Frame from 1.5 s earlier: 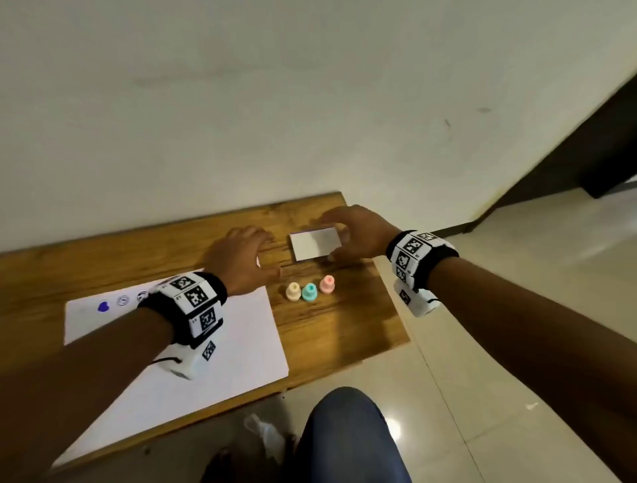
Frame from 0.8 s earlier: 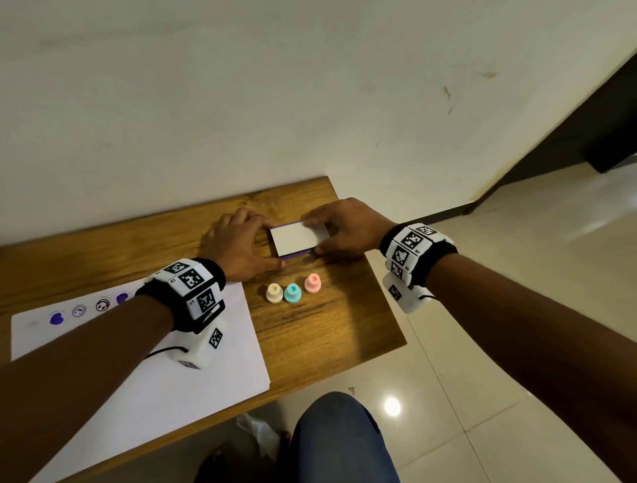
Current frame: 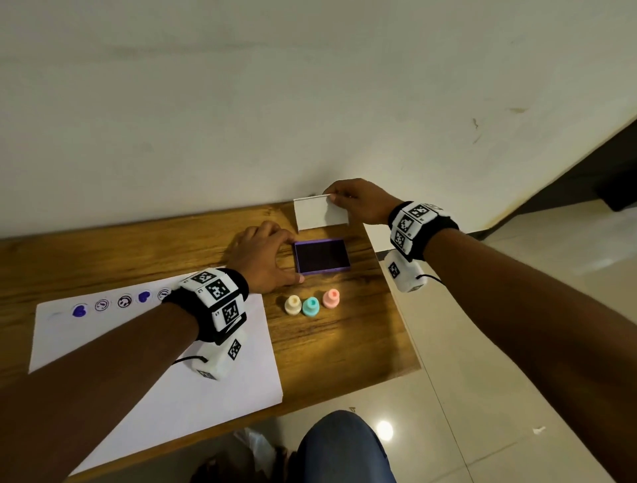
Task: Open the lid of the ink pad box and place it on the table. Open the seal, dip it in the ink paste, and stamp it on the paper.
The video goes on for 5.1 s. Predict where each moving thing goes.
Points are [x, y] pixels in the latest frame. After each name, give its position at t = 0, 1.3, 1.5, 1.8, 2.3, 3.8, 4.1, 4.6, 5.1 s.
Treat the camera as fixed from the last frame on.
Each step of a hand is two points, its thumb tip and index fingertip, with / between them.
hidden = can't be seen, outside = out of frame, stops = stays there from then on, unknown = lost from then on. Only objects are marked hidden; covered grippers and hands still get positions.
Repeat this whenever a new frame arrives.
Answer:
white ink pad lid: [320, 211] [314, 223] stops
cream stamp: [293, 304] [293, 304] [292, 304] [282, 285] [294, 279] [351, 252] [334, 244] [320, 252] [320, 253]
round cream stamp cap: hidden hidden hidden hidden [286, 287] [290, 306] stops
left hand: [305, 278]/[295, 238] [273, 304]/[270, 271] [265, 320]/[263, 289] [285, 315]/[275, 270] [297, 299]/[305, 284] [306, 323]/[297, 290] [302, 277]/[290, 244] [314, 282]/[304, 240] [314, 279]/[305, 239]
right hand: [332, 197]/[327, 200] [289, 307]/[295, 283] [290, 305]/[290, 289] [289, 280]/[285, 274] [294, 278]/[289, 274] [351, 252]/[352, 239] [330, 247]/[337, 230] [318, 254]/[320, 246] [317, 254]/[324, 252]

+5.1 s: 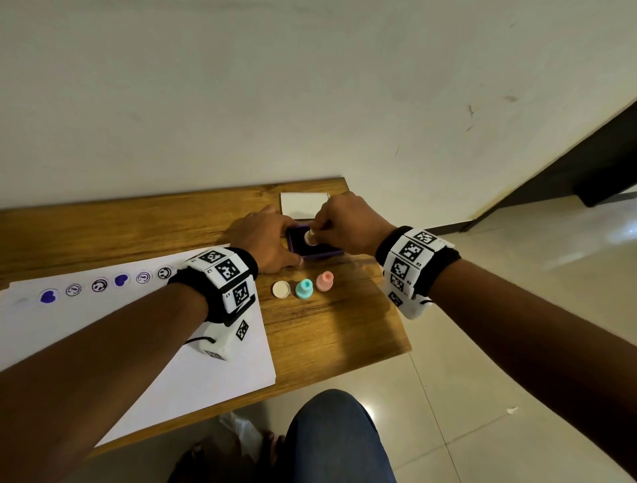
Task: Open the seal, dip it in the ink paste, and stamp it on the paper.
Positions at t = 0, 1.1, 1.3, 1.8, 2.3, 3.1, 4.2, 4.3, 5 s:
cream stamp: [311, 237] [358, 196] [372, 197] [98, 268] outside [3, 312] hidden hidden hidden
left hand: [305, 262]/[296, 222] [304, 264]/[288, 212] [278, 231]/[266, 200] outside outside [13, 408]/[18, 337] [14, 407]/[17, 340] [13, 408]/[17, 340] [15, 409]/[19, 346]
right hand: [309, 236]/[315, 235] [363, 194]/[364, 190] [376, 194]/[381, 185] [94, 270]/[112, 264] outside/[7, 314] outside/[19, 305] outside/[15, 308] outside/[12, 310] outside

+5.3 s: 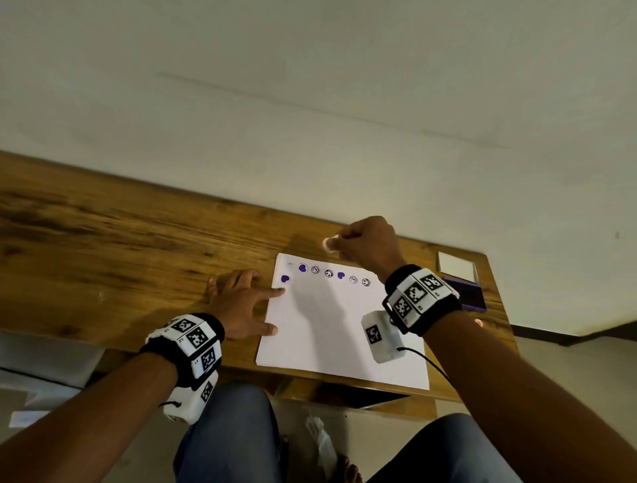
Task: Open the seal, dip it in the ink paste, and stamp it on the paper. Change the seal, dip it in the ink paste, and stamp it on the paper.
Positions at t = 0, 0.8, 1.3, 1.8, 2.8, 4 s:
cream stamp: [329, 244] [436, 252] [506, 312] [474, 311] [442, 317] hidden
left hand: [279, 328]/[282, 287] [286, 310]/[285, 282] [441, 327]/[435, 306] [445, 335]/[438, 313] [441, 329]/[433, 315] [442, 330]/[434, 317]
right hand: [327, 243]/[336, 245] [434, 250]/[437, 254] [500, 311]/[503, 307] [469, 310]/[469, 305] [443, 314]/[439, 316] [438, 314]/[439, 308]

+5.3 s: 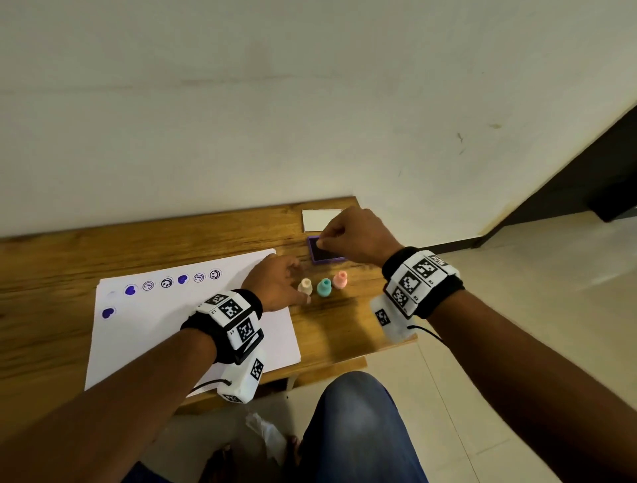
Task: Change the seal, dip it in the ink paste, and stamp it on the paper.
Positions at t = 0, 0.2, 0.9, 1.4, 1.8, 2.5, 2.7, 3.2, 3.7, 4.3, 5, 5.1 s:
teal stamp: [324, 287] [324, 287] [341, 270] [325, 278] [341, 266] [359, 275] [359, 266] [345, 232] [337, 237] [329, 244] stops
round teal stamp cap: hidden hidden [334, 274] [316, 283] [310, 289] [324, 321] stops
left hand: [311, 300]/[302, 270] [316, 295]/[310, 265] [324, 299]/[314, 270] [320, 291]/[317, 271] [315, 297]/[311, 281] [328, 330]/[327, 308] [335, 318]/[328, 299] [309, 261]/[304, 231] [323, 265]/[311, 239] [324, 265]/[310, 244] [325, 265]/[307, 240] [324, 265]/[307, 239]
right hand: [322, 242]/[321, 242] [335, 272]/[331, 259] [342, 272]/[342, 260] [326, 280]/[321, 270] [344, 266]/[340, 258] [358, 274]/[356, 265] [357, 267]/[357, 254] [343, 236]/[344, 222] [335, 238]/[335, 225] [327, 243]/[329, 237] stops

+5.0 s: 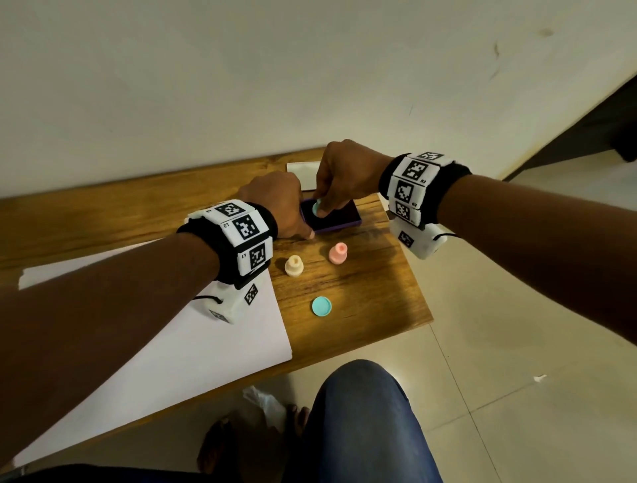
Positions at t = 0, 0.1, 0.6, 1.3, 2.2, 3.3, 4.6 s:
teal stamp: [317, 208] [318, 208] [352, 176] [171, 205] [41, 289] [41, 305] [7, 285]
left hand: [317, 235]/[294, 203] [316, 234]/[293, 202] [318, 237]/[295, 209] [44, 320]/[3, 266] [64, 365]/[12, 309] [59, 367]/[19, 317] [62, 365]/[18, 313]
right hand: [318, 214]/[318, 202] [318, 214]/[318, 202] [352, 179]/[355, 168] [160, 212]/[177, 194] [22, 304]/[43, 279] [31, 319]/[45, 292] [5, 303]/[31, 291]

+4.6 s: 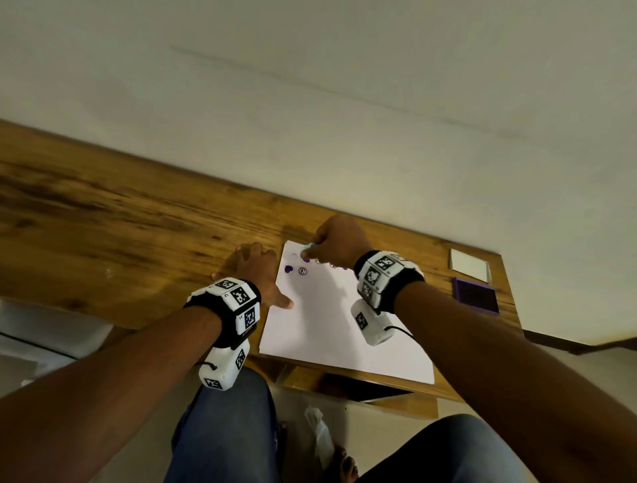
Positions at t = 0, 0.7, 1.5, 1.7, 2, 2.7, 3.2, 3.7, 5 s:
teal stamp: [308, 248] [378, 248] [525, 355] [518, 357] [514, 358] [483, 347] [486, 344] [490, 350] [471, 340]
round teal stamp cap: [461, 358] [461, 358] [461, 358] [461, 358] [461, 360] [471, 347] [474, 343] hidden hidden
left hand: [294, 307]/[274, 264] [300, 303]/[274, 260] [470, 368]/[466, 340] [470, 374]/[467, 344] [473, 373]/[471, 352] [480, 360]/[477, 333] [490, 355]/[486, 331] [495, 362]/[506, 339] [449, 357]/[443, 331]
right hand: [303, 257]/[314, 256] [375, 247]/[383, 253] [522, 354]/[525, 352] [515, 358]/[518, 352] [512, 357]/[514, 353] [486, 346]/[483, 339] [489, 344]/[481, 338] [497, 345]/[488, 346] [498, 319]/[503, 313]

